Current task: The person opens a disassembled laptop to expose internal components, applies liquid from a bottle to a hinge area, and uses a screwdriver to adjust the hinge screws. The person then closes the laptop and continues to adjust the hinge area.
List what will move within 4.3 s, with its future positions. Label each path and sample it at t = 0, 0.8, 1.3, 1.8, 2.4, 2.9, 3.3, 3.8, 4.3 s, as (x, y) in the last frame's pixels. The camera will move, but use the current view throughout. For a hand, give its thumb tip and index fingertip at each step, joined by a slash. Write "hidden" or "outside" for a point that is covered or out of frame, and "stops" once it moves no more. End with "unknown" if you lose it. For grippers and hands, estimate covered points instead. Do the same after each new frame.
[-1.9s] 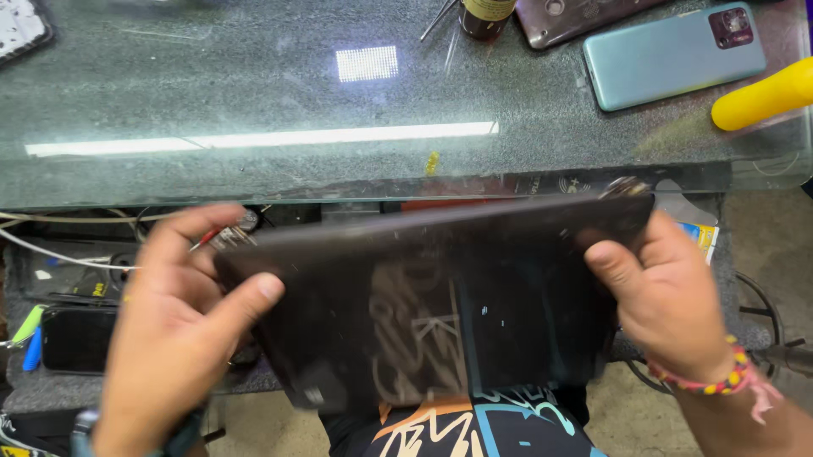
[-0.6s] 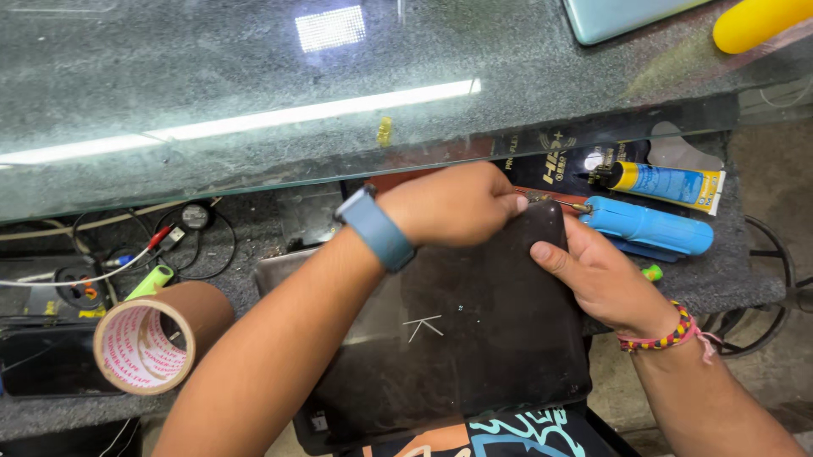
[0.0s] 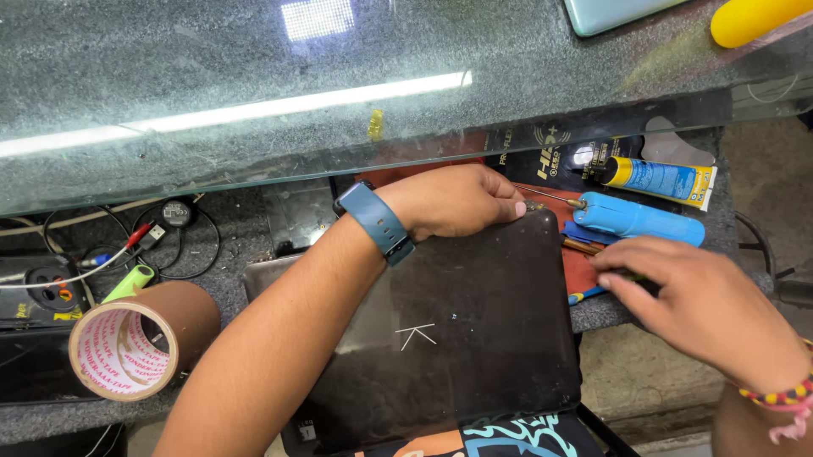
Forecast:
black laptop: (419, 333) (414, 331) (413, 329) (410, 330) (411, 331) (408, 332) (407, 332) (405, 331) (381, 345)
gold screwdriver with black cap: (602, 255) (671, 214) (580, 204) (589, 224) (606, 278) (625, 386) (629, 389) (620, 361) (601, 373)
left hand: (526, 208)/(527, 227) (520, 186)/(505, 207) (519, 183)/(493, 217) (517, 185)/(493, 217) (514, 188)/(493, 212) (506, 188)/(486, 212) (504, 192)/(487, 201) (488, 204)/(479, 202) (486, 230)/(476, 232)
right hand: (601, 285)/(597, 260) (655, 222)/(679, 192) (569, 211)/(591, 185) (546, 230)/(541, 211) (560, 291)/(553, 263) (594, 399)/(581, 360) (592, 399)/(573, 357) (589, 378)/(572, 323) (551, 386)/(546, 340)

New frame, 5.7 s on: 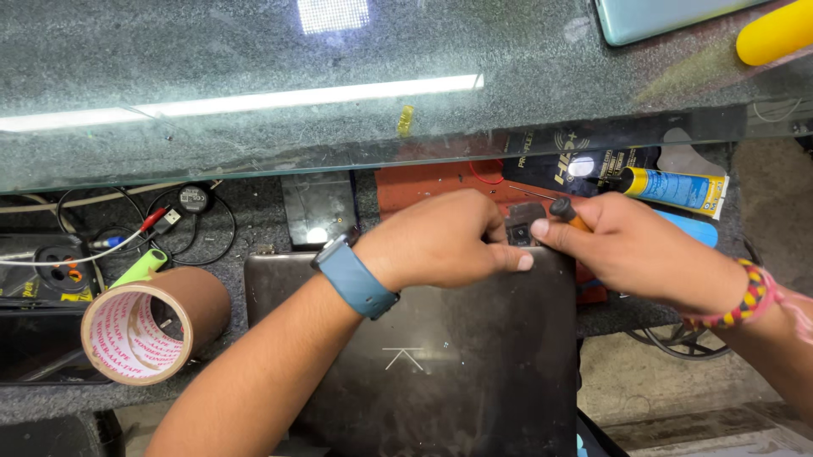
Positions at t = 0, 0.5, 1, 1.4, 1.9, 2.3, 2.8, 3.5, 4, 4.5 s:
black laptop: (409, 361) (412, 361) (409, 360) (409, 334) (402, 328) (401, 330) (400, 330) (401, 332) stops
gold screwdriver with black cap: (578, 223) (587, 235) (610, 219) (704, 216) (599, 222) (586, 224) (565, 231) (558, 236) (559, 244) (569, 241)
left hand: (527, 266)/(480, 263) (533, 284)/(498, 253) (537, 277)/(495, 257) (531, 251)/(473, 237) (520, 244)/(479, 218) (520, 245)/(477, 217) (518, 246)/(477, 213) (505, 250)/(480, 225) (512, 255)/(518, 209) (500, 249)/(512, 216)
right hand: (536, 232)/(545, 258) (545, 235)/(571, 259) (575, 220)/(559, 241) (712, 173)/(668, 188) (575, 222)/(608, 206) (566, 228)/(604, 216) (548, 251)/(564, 216) (557, 272)/(554, 238) (556, 275)/(558, 246) (564, 271)/(580, 216)

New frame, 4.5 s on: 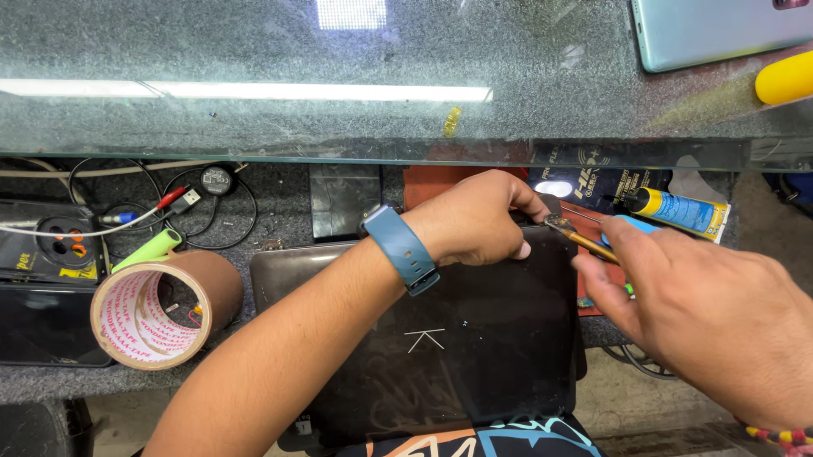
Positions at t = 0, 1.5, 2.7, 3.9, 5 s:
gold screwdriver with black cap: (602, 251) (594, 249) (594, 250) (611, 210) (596, 129)
left hand: (529, 255)/(540, 224) (520, 250)/(530, 221) (513, 251)/(524, 223) (519, 251)/(531, 192) (523, 266)/(542, 222)
right hand: (597, 280)/(613, 229) (612, 289)/(576, 231) (612, 288)/(563, 232) (611, 226)/(615, 194) (592, 132)/(583, 114)

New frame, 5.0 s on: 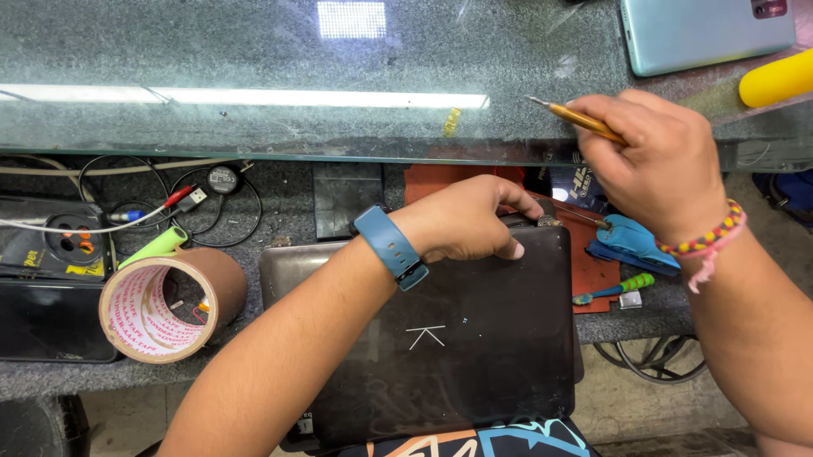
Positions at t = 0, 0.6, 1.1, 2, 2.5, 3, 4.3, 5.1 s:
gold screwdriver with black cap: (592, 124) (604, 245) (614, 245) (588, 246) (592, 245) (595, 248) (594, 243) (605, 245)
right hand: (588, 128)/(579, 110) (583, 249)/(572, 229) (622, 260)/(633, 243) (617, 303)/(593, 253) (623, 296)/(600, 257) (620, 299)/(584, 237) (631, 292)/(588, 234) (642, 298)/(593, 251)

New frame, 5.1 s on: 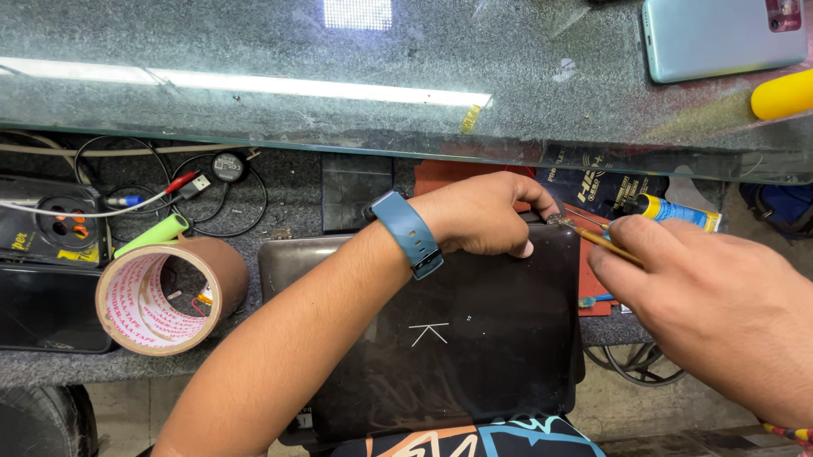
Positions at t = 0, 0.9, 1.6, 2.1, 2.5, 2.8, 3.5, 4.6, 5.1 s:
gold screwdriver with black cap: (612, 249) (597, 214) (590, 221) (592, 255) (590, 250) (591, 249) (622, 226) (608, 244) (580, 417)
left hand: (529, 257)/(552, 226) (528, 257)/(553, 223) (527, 259)/(548, 225) (545, 227)/(546, 230) (558, 210)/(527, 232) (556, 209)/(529, 225) (558, 210)/(524, 231) (558, 208)/(539, 223) (551, 209)/(525, 223)
right hand: (646, 302)/(600, 254) (606, 222)/(583, 200) (580, 236)/(567, 229) (582, 269)/(573, 240) (573, 265)/(568, 246) (576, 265)/(569, 247) (632, 240)/(620, 217) (618, 253)/(602, 273) (565, 424)/(585, 394)

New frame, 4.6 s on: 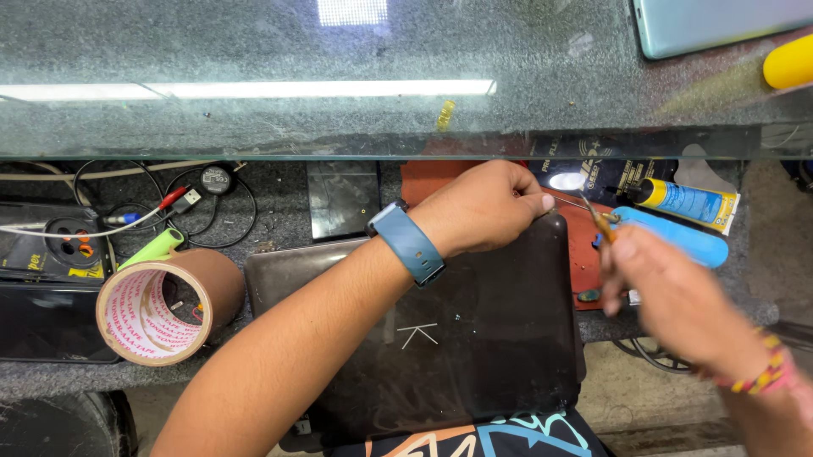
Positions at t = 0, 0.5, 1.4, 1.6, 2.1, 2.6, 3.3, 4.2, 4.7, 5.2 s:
gold screwdriver with black cap: (608, 235) (577, 420) (589, 433) (622, 402) (628, 224) (623, 221) (624, 224) (621, 223) (611, 221) (608, 216)
left hand: (548, 201)/(530, 217) (542, 202)/(516, 217) (541, 196)/(520, 212) (547, 201)/(523, 218) (559, 210)/(533, 227) (564, 213)/(546, 224) (567, 216)/(542, 238) (555, 206)/(531, 236) (527, 226)/(537, 237) (538, 217)/(535, 224)
right hand: (618, 245)/(603, 267) (562, 427)/(581, 397) (564, 411)/(603, 406) (591, 434)/(629, 404) (648, 244)/(636, 213) (641, 234)/(630, 211) (665, 242)/(633, 211) (623, 237)/(625, 211) (637, 234)/(618, 207) (622, 229)/(604, 201)

